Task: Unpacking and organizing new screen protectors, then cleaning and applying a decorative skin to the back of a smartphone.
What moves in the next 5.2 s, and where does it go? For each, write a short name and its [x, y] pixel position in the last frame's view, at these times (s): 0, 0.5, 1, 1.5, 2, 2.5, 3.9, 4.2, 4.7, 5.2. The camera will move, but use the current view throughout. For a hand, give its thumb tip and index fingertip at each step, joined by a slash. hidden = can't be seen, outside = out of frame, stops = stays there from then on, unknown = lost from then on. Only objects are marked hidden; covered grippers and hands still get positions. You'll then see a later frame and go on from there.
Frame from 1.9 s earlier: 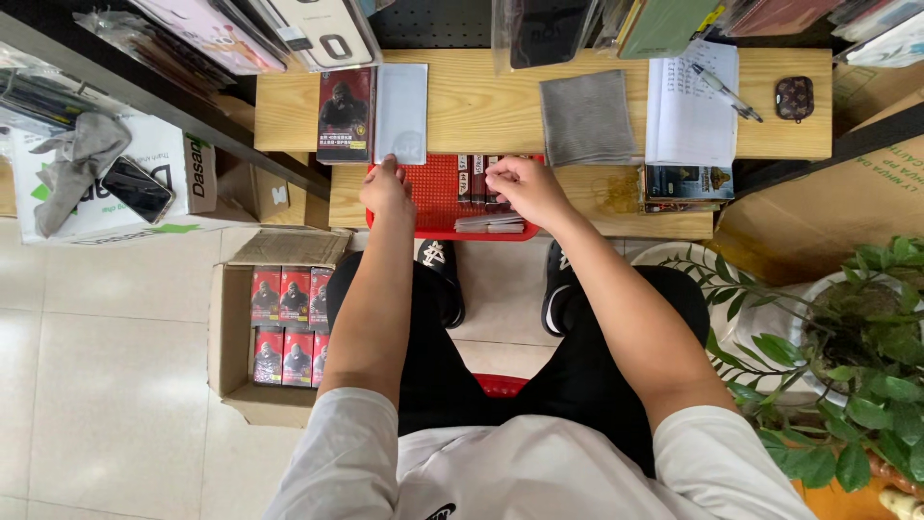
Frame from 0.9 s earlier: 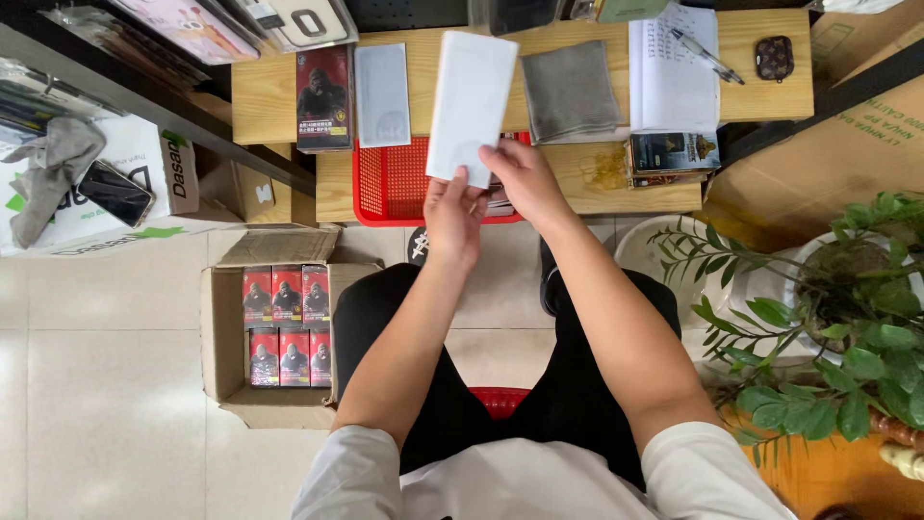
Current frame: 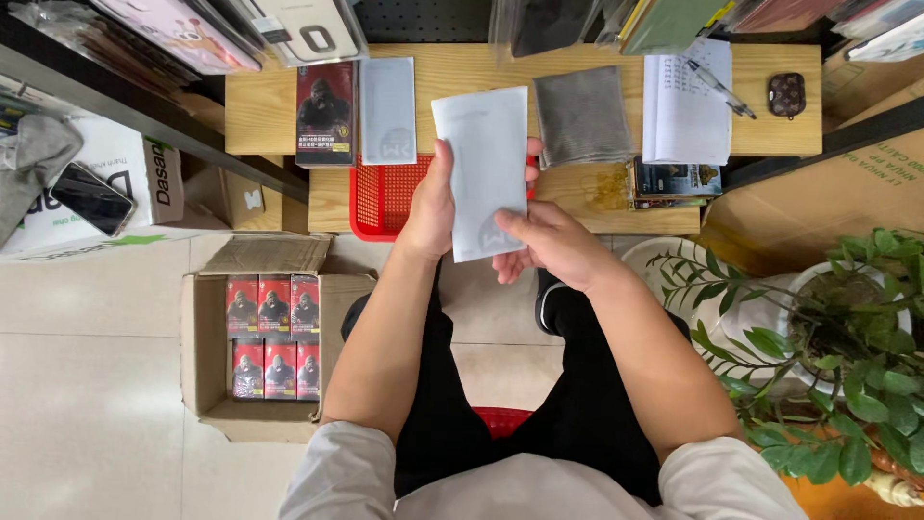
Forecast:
white translucent protector sleeve: [484, 173] [495, 157] [512, 222] [550, 254] [559, 297] [537, 253] [533, 247] [533, 248] [526, 297] [499, 264]
black screen protector with wing logo: hidden hidden [551, 167] [590, 186] [698, 171] [645, 209] [630, 222] [630, 223] [600, 232] [549, 246]
left hand: [446, 124]/[531, 141] [445, 123]/[533, 115] [497, 192]/[552, 212] [529, 217]/[596, 235] [561, 275]/[606, 290] [538, 216]/[580, 220] [538, 219]/[576, 210] [538, 218]/[578, 215] [545, 224]/[619, 253] [509, 214]/[587, 218]
right hand: [497, 212]/[492, 235] [537, 209]/[528, 204] [591, 174]/[588, 176] [630, 206]/[583, 140] [824, 142]/[749, 96] [759, 210]/[686, 131] [713, 246]/[651, 161] [713, 245]/[650, 159] [698, 168]/[603, 150] [642, 189]/[583, 161]

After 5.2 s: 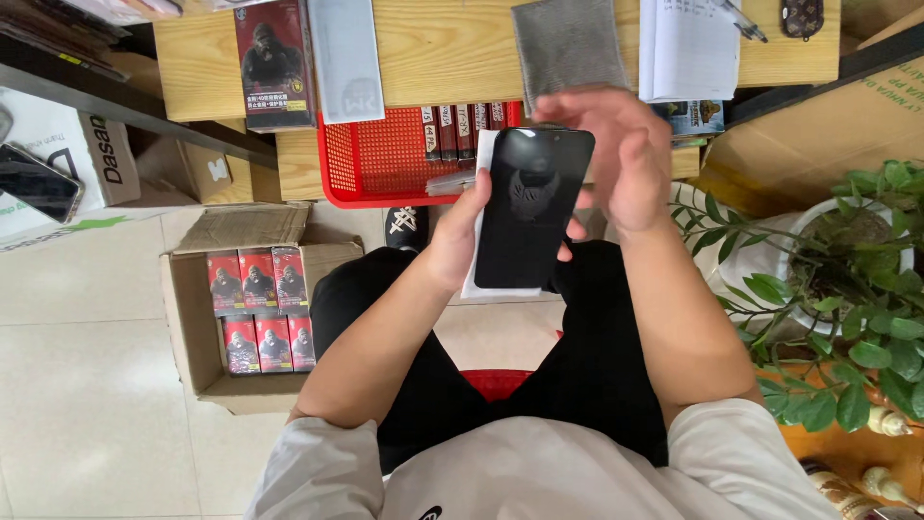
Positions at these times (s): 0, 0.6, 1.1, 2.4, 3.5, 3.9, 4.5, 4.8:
white translucent protector sleeve: [476, 231] [463, 151] [464, 233] [409, 144] [381, 164] [386, 152] [437, 207] [485, 145]
black screen protector with wing logo: [531, 208] [497, 169] [517, 201] [465, 163] [427, 146] [437, 151] [477, 175] [509, 203]
left hand: [484, 174]/[574, 173] [485, 177]/[503, 123] [472, 160]/[556, 163] [406, 123]/[498, 119] [371, 100]/[457, 99] [381, 103]/[472, 105] [432, 125]/[518, 124] [480, 151]/[529, 130]
right hand: [636, 138]/[567, 106] [629, 95]/[567, 95] [580, 185]/[550, 102] [508, 186]/[512, 138] [443, 299]/[408, 249] [447, 304]/[409, 258] [475, 262]/[434, 198] [533, 216]/[499, 129]

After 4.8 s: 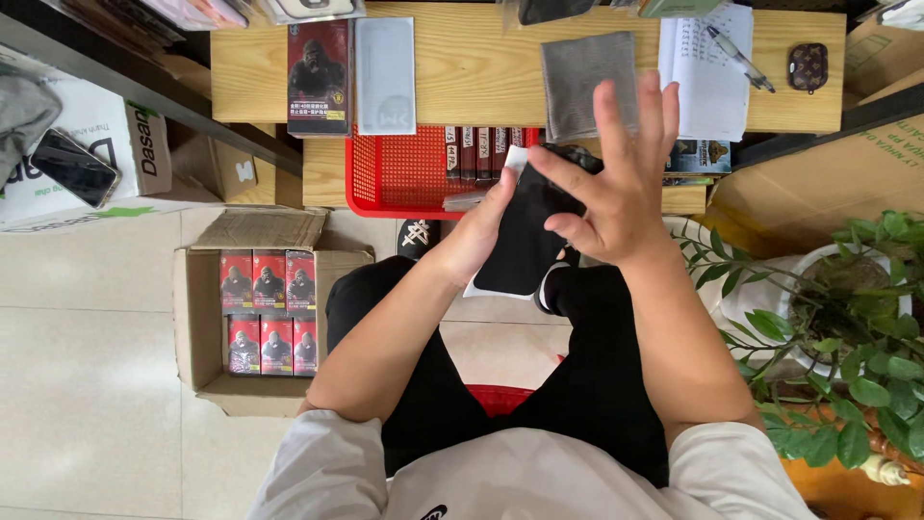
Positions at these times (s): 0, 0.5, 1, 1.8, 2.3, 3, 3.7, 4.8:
white translucent protector sleeve: [511, 165] [499, 164] [473, 216] [477, 208] [429, 194] [384, 108] [440, 188] [459, 194]
black screen protector with wing logo: [530, 220] [526, 214] [522, 208] [444, 161] [460, 159] [443, 164] [475, 176] [476, 154]
left hand: [508, 169]/[552, 155] [501, 170]/[564, 164] [475, 151]/[548, 180] [408, 119]/[482, 111] [402, 112]/[427, 73] [381, 113]/[417, 55] [421, 113]/[512, 104] [428, 159]/[388, 81]
right hand: [554, 231]/[527, 151] [556, 216]/[548, 130] [577, 209]/[580, 115] [517, 343]/[470, 276] [490, 312]/[451, 252] [536, 305]/[511, 236] [483, 339]/[452, 284] [538, 231]/[578, 120]

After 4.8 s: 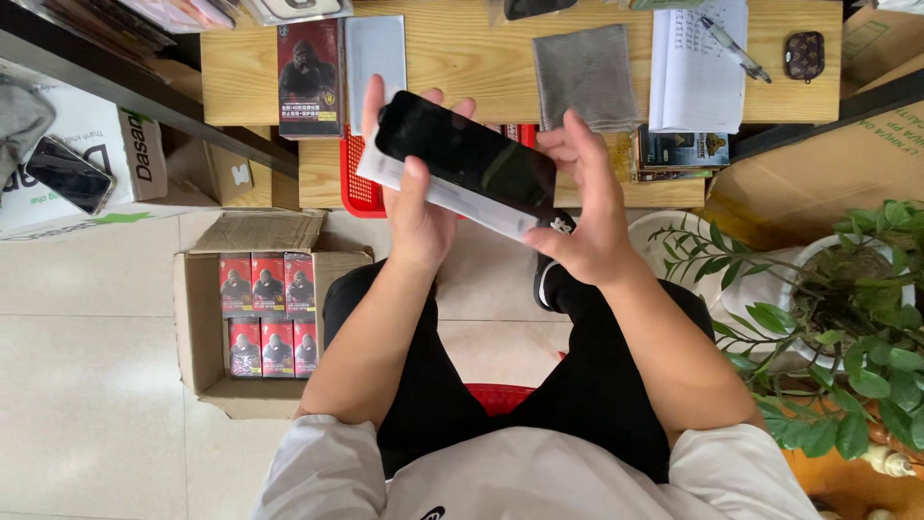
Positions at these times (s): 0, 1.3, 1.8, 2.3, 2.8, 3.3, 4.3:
white translucent protector sleeve: [450, 196] [490, 354] [489, 353] [486, 348] [382, 330] [454, 204] [491, 199]
black screen protector with wing logo: [466, 156] [507, 297] [508, 301] [503, 293] [479, 268] [585, 154] [570, 152]
left hand: [416, 162]/[377, 84] [412, 380]/[396, 301] [410, 377]/[397, 301] [403, 374]/[396, 289] [397, 358]/[382, 275] [439, 180]/[401, 101] [485, 142]/[513, 163]
right hand: [531, 232]/[568, 119] [565, 346]/[675, 293] [564, 353]/[682, 305] [560, 344]/[673, 296] [525, 304]/[604, 225] [628, 199]/[555, 132] [615, 182]/[533, 144]

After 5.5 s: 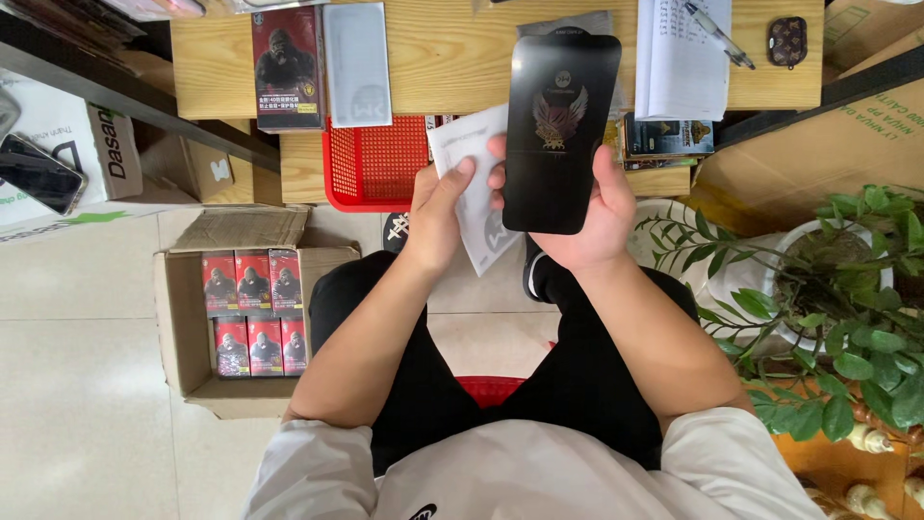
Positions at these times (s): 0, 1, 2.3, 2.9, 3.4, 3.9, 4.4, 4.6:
white translucent protector sleeve: [481, 188] [459, 181] [392, 124] [466, 155] [463, 150] [445, 132] [375, 102] [368, 95]
black screen protector with wing logo: [559, 133] [533, 147] [449, 160] [500, 204] [497, 200] [486, 192] [431, 158] [426, 158]
left hand: [479, 155]/[498, 183] [449, 146]/[487, 147] [396, 114]/[486, 118] [472, 155]/[523, 178] [473, 152]/[525, 169] [449, 132]/[518, 155] [373, 101]/[464, 108] [366, 98]/[465, 110]
right hand: [609, 152]/[528, 131] [586, 162]/[505, 148] [448, 306]/[415, 255] [525, 222]/[501, 139] [517, 203]/[508, 118] [516, 208]/[502, 126] [438, 306]/[404, 253] [459, 299]/[419, 242]

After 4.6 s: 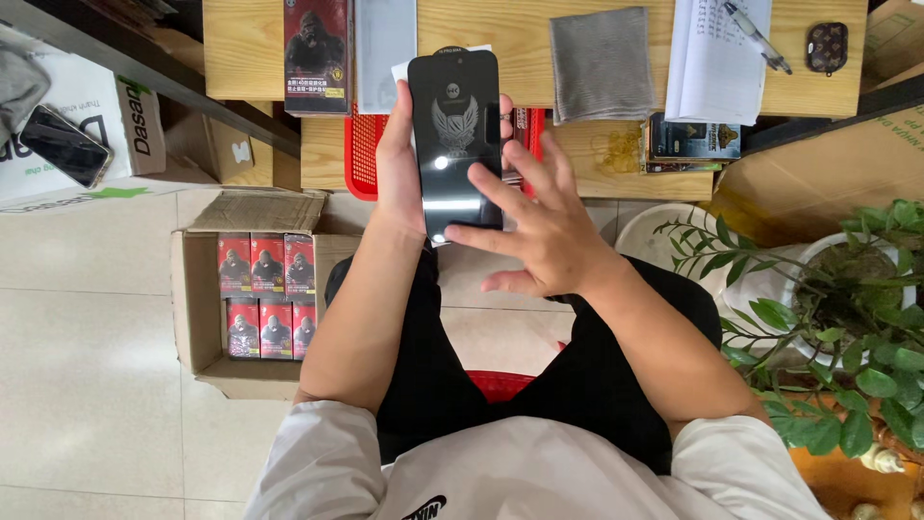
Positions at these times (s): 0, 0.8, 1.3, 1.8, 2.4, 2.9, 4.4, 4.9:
white translucent protector sleeve: [404, 79] [491, 129] [529, 159] [523, 205] [526, 173] [551, 188] [529, 170] [532, 169]
black screen protector with wing logo: [458, 146] [520, 194] [550, 234] [599, 198] [668, 151] [674, 161] [610, 190] [619, 190]
left hand: [402, 83]/[501, 99] [495, 131]/[560, 152] [532, 155]/[583, 185] [561, 141]/[561, 163] [534, 157]/[529, 172] [551, 188]/[544, 188] [535, 173]/[547, 159] [539, 171]/[543, 163]
right hand: [483, 290]/[445, 231] [557, 189]/[551, 106] [598, 235]/[543, 135] [674, 153]/[575, 108] [778, 90]/[674, 45] [778, 87]/[656, 60] [622, 129]/[577, 108] [644, 122]/[594, 93]

